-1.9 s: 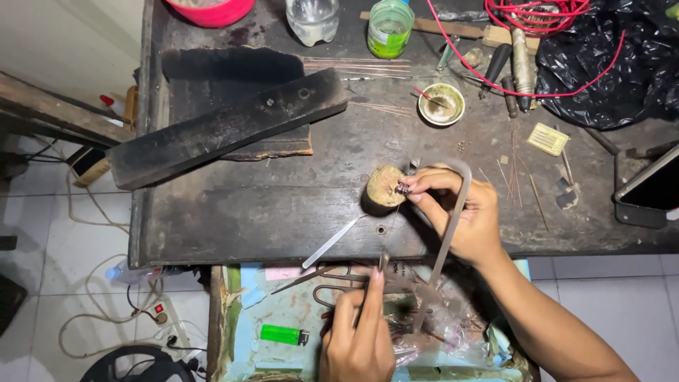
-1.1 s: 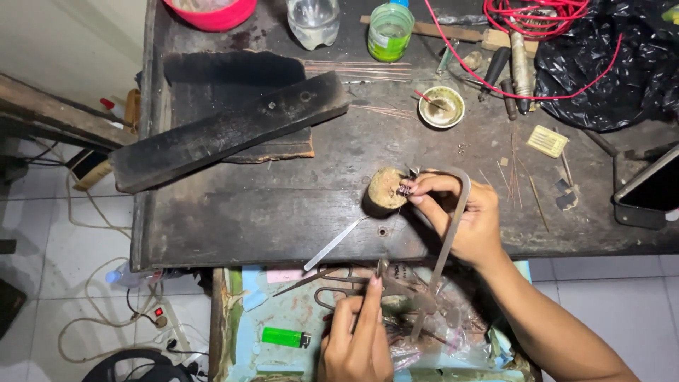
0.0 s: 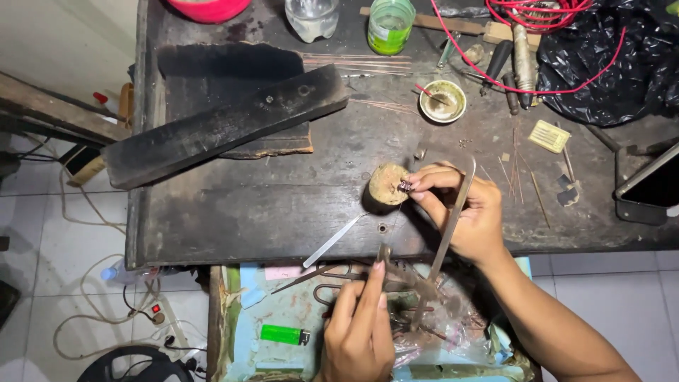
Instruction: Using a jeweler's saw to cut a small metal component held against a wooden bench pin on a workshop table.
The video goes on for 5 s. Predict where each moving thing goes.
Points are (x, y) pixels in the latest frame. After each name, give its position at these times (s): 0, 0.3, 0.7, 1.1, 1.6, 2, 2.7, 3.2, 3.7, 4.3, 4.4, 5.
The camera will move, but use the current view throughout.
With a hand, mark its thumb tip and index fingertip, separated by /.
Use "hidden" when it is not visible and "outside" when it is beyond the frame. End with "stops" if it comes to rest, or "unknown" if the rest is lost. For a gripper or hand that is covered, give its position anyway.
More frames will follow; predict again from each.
jeweler's saw: (443, 246) (431, 241) (367, 242) (344, 229) (341, 228) (340, 234) (439, 241) (439, 240) (440, 239) (447, 240) (452, 232) (450, 229)
left hand: (379, 297)/(379, 263) (376, 298)/(376, 262) (371, 305)/(378, 273) (372, 302)/(373, 266) (368, 302)/(372, 268) (366, 306)/(369, 273) (382, 293)/(380, 258) (384, 295)/(379, 259) (384, 292)/(380, 259) (381, 291)/(381, 256) (385, 288)/(385, 253) (387, 284)/(386, 248)

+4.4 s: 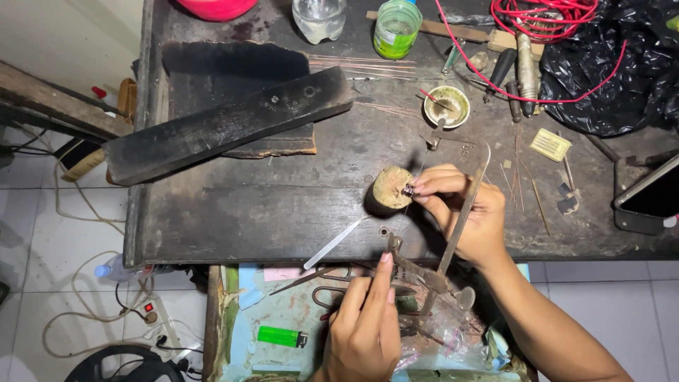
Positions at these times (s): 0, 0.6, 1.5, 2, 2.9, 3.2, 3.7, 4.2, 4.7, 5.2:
jeweler's saw: (455, 238) (454, 235) (455, 227) (451, 239) (453, 241) (456, 234) (451, 246) (442, 263) (444, 250) (380, 248)
left hand: (387, 292)/(388, 257) (389, 288)/(389, 252) (390, 280)/(390, 243) (387, 290)/(387, 255) (380, 290)/(387, 259) (386, 283)/(391, 251) (380, 294)/(386, 263) (371, 309)/(375, 280) (378, 293)/(381, 261) (370, 309)/(370, 273)

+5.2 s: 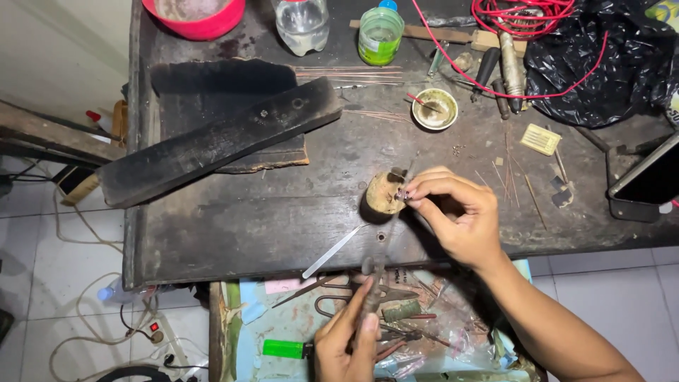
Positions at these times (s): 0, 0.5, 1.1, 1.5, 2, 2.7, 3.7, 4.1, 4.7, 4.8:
jeweler's saw: (377, 255) (348, 232) (338, 240) (339, 233) (332, 249) (441, 248) (445, 250) (450, 242) stops
left hand: (371, 317)/(369, 281) (372, 301)/(373, 264) (366, 308)/(370, 273) (368, 304)/(371, 267) (361, 322)/(362, 285) (382, 300)/(381, 268) (383, 303)/(380, 270) (389, 298)/(388, 264) (393, 295)/(389, 258) (393, 295)/(389, 258)

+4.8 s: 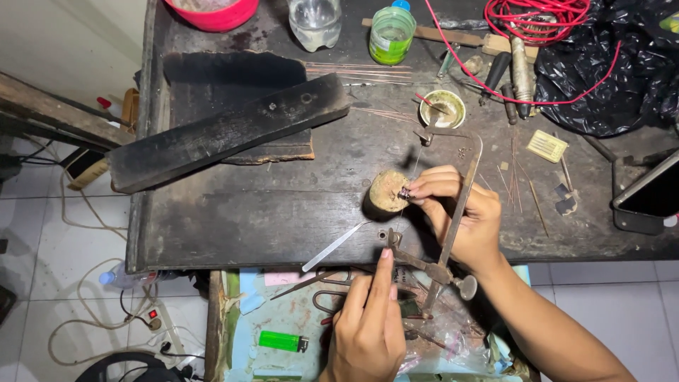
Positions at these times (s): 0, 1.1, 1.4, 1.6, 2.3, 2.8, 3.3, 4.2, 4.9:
jeweler's saw: (451, 236) (441, 239) (442, 243) (440, 249) (443, 258) (442, 258) (445, 252) (448, 242) (442, 259)
left hand: (391, 290)/(388, 254) (383, 290)/(383, 254) (382, 290)/(383, 255) (378, 298)/(379, 264) (374, 305)/(376, 278) (375, 306)/(377, 278) (381, 296)/(381, 267) (384, 284)/(384, 255) (374, 305)/(376, 277)

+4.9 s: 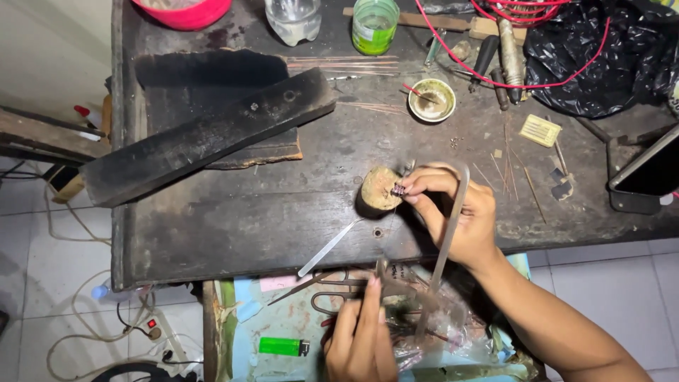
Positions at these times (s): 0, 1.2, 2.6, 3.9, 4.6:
jeweler's saw: (442, 257) (405, 254) (336, 227) (342, 231) (340, 223)
left hand: (375, 309)/(375, 280) (368, 307)/(370, 274) (366, 300)/(370, 267) stops

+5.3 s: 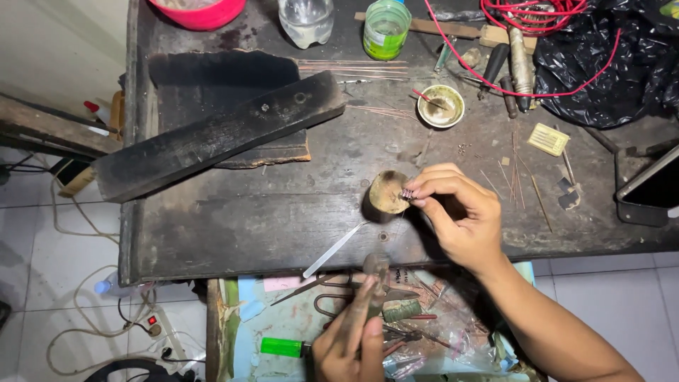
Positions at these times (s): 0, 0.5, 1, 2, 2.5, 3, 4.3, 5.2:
jeweler's saw: (373, 260) (435, 249) (439, 249) (454, 238) (447, 237) (446, 235) (457, 238) (449, 258)
left hand: (372, 318)/(369, 283) (384, 302)/(380, 268) (386, 302)/(382, 268) (391, 293)/(391, 259) (389, 291)/(389, 257) (389, 285)/(389, 252) (389, 286)/(390, 257) (383, 302)/(384, 273)

